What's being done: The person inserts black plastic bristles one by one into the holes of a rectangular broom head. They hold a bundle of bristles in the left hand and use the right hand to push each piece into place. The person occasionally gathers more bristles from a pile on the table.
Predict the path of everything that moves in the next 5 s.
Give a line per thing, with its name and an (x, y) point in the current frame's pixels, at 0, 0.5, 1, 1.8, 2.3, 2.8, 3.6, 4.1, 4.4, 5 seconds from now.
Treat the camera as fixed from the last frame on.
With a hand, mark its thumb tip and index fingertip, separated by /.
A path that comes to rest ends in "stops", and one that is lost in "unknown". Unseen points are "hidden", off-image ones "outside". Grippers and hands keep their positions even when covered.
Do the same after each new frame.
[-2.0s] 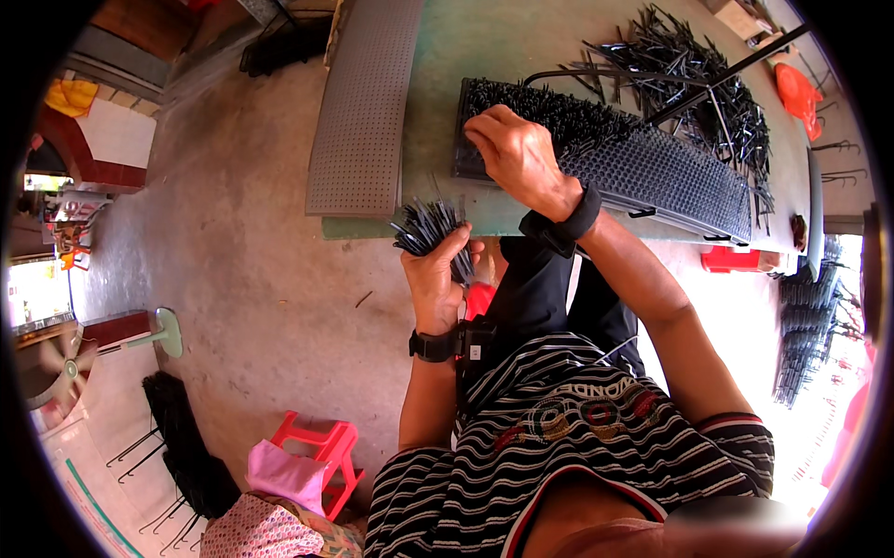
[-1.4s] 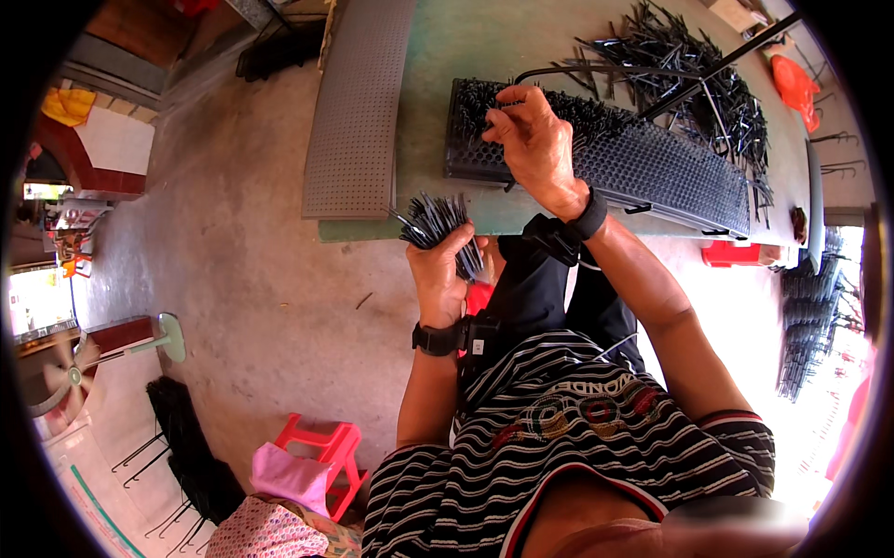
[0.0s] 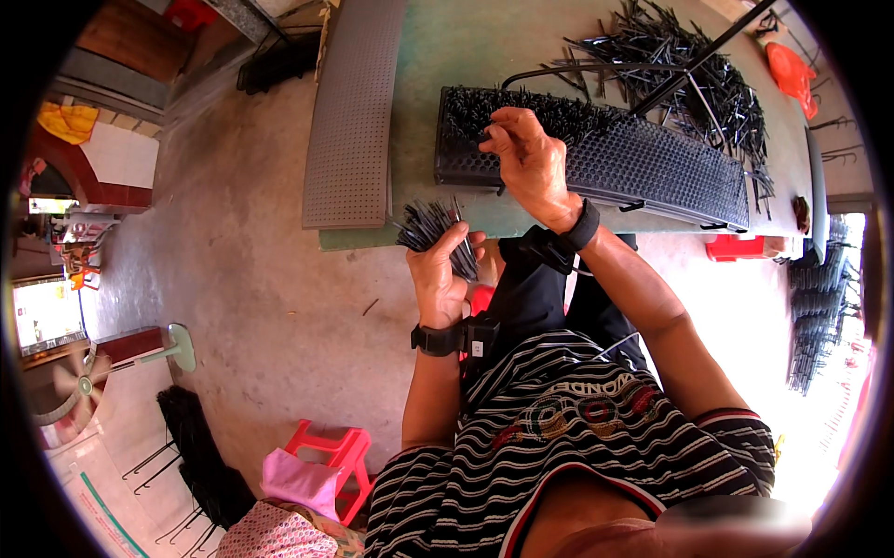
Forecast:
bundle of black plastic bristles: (436, 232) (443, 228) (447, 227) (449, 223) (452, 223) (469, 220) (460, 223) (476, 221) (479, 221) (485, 219)
left hand: (464, 224)/(454, 217) (472, 221)/(463, 209) (476, 228)/(467, 211) (479, 221)/(469, 210) (482, 226)/(474, 217) (501, 228)/(493, 213) (490, 226)/(482, 211) (504, 218)/(500, 206) (504, 216)/(501, 203) (512, 217)/(507, 204)
right hand: (494, 130)/(493, 119) (478, 184)/(480, 184) (499, 136)/(501, 124) (522, 131)/(530, 117) (493, 156)/(492, 151) (535, 129)/(540, 120) (501, 157)/(501, 151) (511, 181)/(513, 186) (517, 170)/(514, 175) (517, 180)/(511, 178)

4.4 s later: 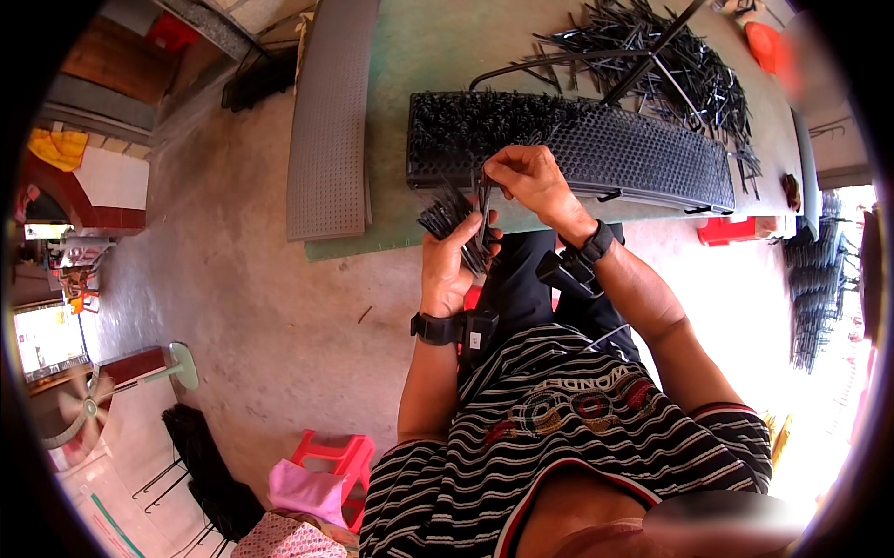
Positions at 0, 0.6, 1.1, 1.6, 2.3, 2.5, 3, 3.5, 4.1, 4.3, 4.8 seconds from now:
bundle of black plastic bristles: (455, 222) (461, 219) (464, 216) (458, 216) (448, 218) (457, 215) (457, 216) (455, 216) (479, 218) (474, 221) (470, 222)
left hand: (479, 215)/(476, 203) (487, 215)/(482, 203) (489, 212)/(487, 201) (487, 211)/(479, 208) (482, 214)/(473, 212) (490, 214)/(480, 207) (488, 215)/(479, 204) (489, 221)/(482, 214) (512, 225)/(503, 213) (508, 230)/(501, 221) (499, 227)/(495, 220)
right hand: (489, 168)/(487, 174) (490, 179)/(485, 177) (487, 189)/(487, 187) (513, 153)/(514, 139) (484, 148)/(482, 140) (485, 180)/(487, 178) (525, 137)/(525, 121) (491, 150)/(488, 141) (510, 160)/(506, 170) (540, 129)/(533, 133) (509, 135)/(512, 128)

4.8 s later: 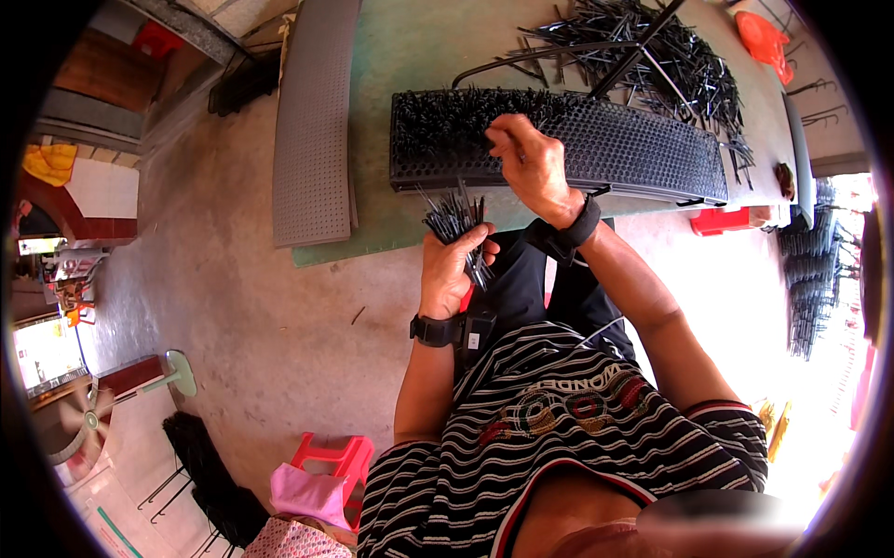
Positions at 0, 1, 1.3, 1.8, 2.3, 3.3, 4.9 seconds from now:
bundle of black plastic bristles: (457, 223) (447, 239) (424, 239) (418, 243) (431, 238) (425, 238) (419, 239)
left hand: (487, 227)/(483, 220) (471, 244)/(471, 238) (449, 241)/(449, 236) (446, 245)/(443, 236) (458, 245)/(454, 233) (452, 239)/(453, 235) (444, 234)/(443, 225)
right hand: (494, 133)/(496, 126) (435, 146)/(437, 153) (418, 133)/(420, 126) (402, 168)/(404, 164) (421, 189)/(425, 182) (418, 142)/(417, 137) (450, 125)/(451, 114)

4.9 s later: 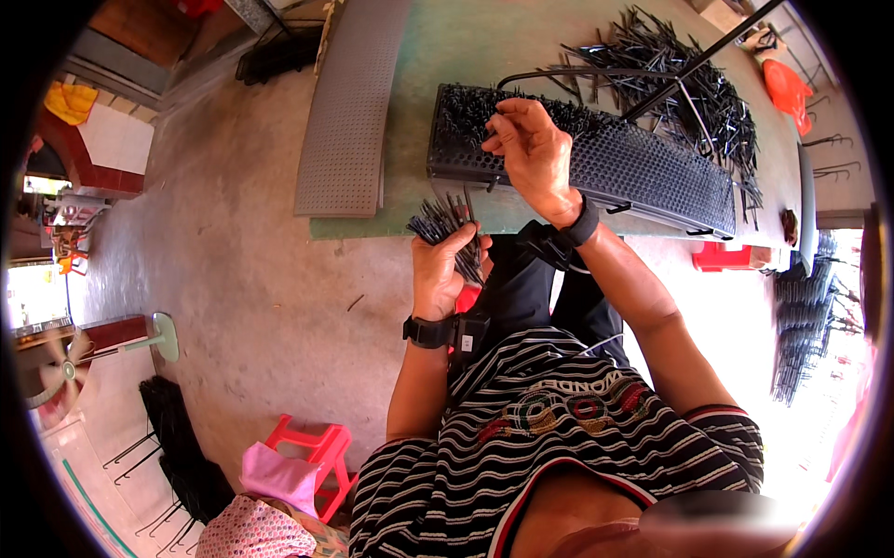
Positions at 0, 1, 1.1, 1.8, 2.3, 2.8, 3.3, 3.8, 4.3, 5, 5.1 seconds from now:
bundle of black plastic bristles: (446, 227) (446, 214) (445, 215) (473, 228) (464, 227) (462, 220) (477, 214) (462, 219) (445, 222) stops
left hand: (472, 225)/(470, 217) (472, 212)/(461, 193) (473, 216)/(464, 198) (496, 225)/(499, 217) (481, 211)/(478, 206) (480, 197)/(473, 188) (504, 211)/(497, 197) (490, 215)/(482, 205) (473, 217)/(464, 206) stops
right hand: (497, 121)/(499, 111) (479, 221)/(462, 206) (480, 218)/(464, 211) (495, 202)/(501, 212) (526, 183)/(527, 189) (513, 273)/(508, 209) (517, 223)/(516, 179) (533, 158)/(528, 149) (500, 143)/(504, 129) (500, 134)/(506, 121) (493, 136)/(500, 122)

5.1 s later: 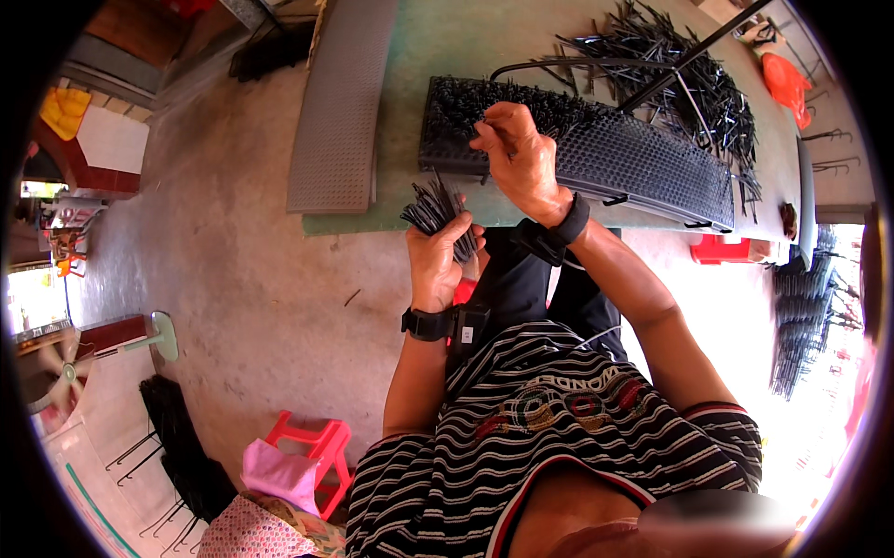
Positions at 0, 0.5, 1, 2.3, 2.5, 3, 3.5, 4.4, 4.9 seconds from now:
bundle of black plastic bristles: (439, 215) (434, 218) (441, 217) (453, 216) (451, 217) (452, 218) (483, 207) (480, 211) (467, 213)
left hand: (467, 212)/(462, 200) (462, 213)/(459, 210) (470, 213)/(466, 208) (483, 211)/(479, 200) (479, 214)/(476, 202) (480, 214)/(479, 204) (509, 214)/(513, 204) (511, 214)/(504, 200) (493, 213)/(489, 202)
right hand: (483, 128)/(490, 114) (470, 137)/(471, 128) (481, 162)/(483, 162) (525, 121)/(528, 112) (512, 127)/(516, 118) (492, 181)/(492, 177) (535, 167)/(531, 164) (557, 141)/(558, 134) (523, 144)/(528, 139)

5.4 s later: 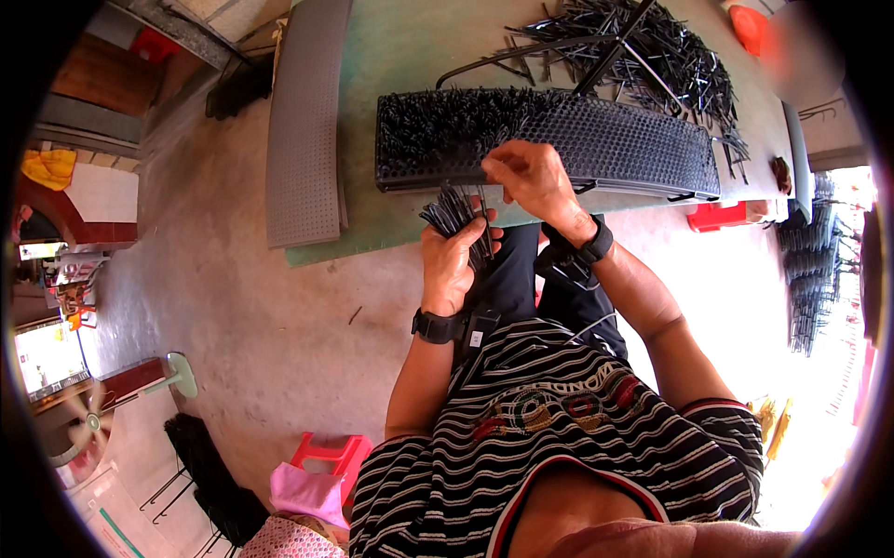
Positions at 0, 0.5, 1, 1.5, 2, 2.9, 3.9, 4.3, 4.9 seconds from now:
bundle of black plastic bristles: (457, 219) (447, 217) (436, 221) (437, 225) (443, 228) (454, 216) (455, 219) (464, 222) (445, 223)
left hand: (483, 217)/(480, 203) (470, 214)/(465, 203) (460, 214)/(455, 202) (462, 218)/(457, 207) (468, 218)/(463, 206) (482, 215)/(477, 204) (478, 216)/(473, 209) (495, 220)/(491, 208) (466, 222)/(461, 204)
right hand: (490, 170)/(491, 171) (523, 128)/(525, 120) (510, 126)/(514, 119) (503, 129)/(508, 119) (497, 145)/(507, 142) (514, 141)/(515, 134) (507, 149)/(513, 141) (488, 209)/(486, 207) (517, 142)/(512, 132)

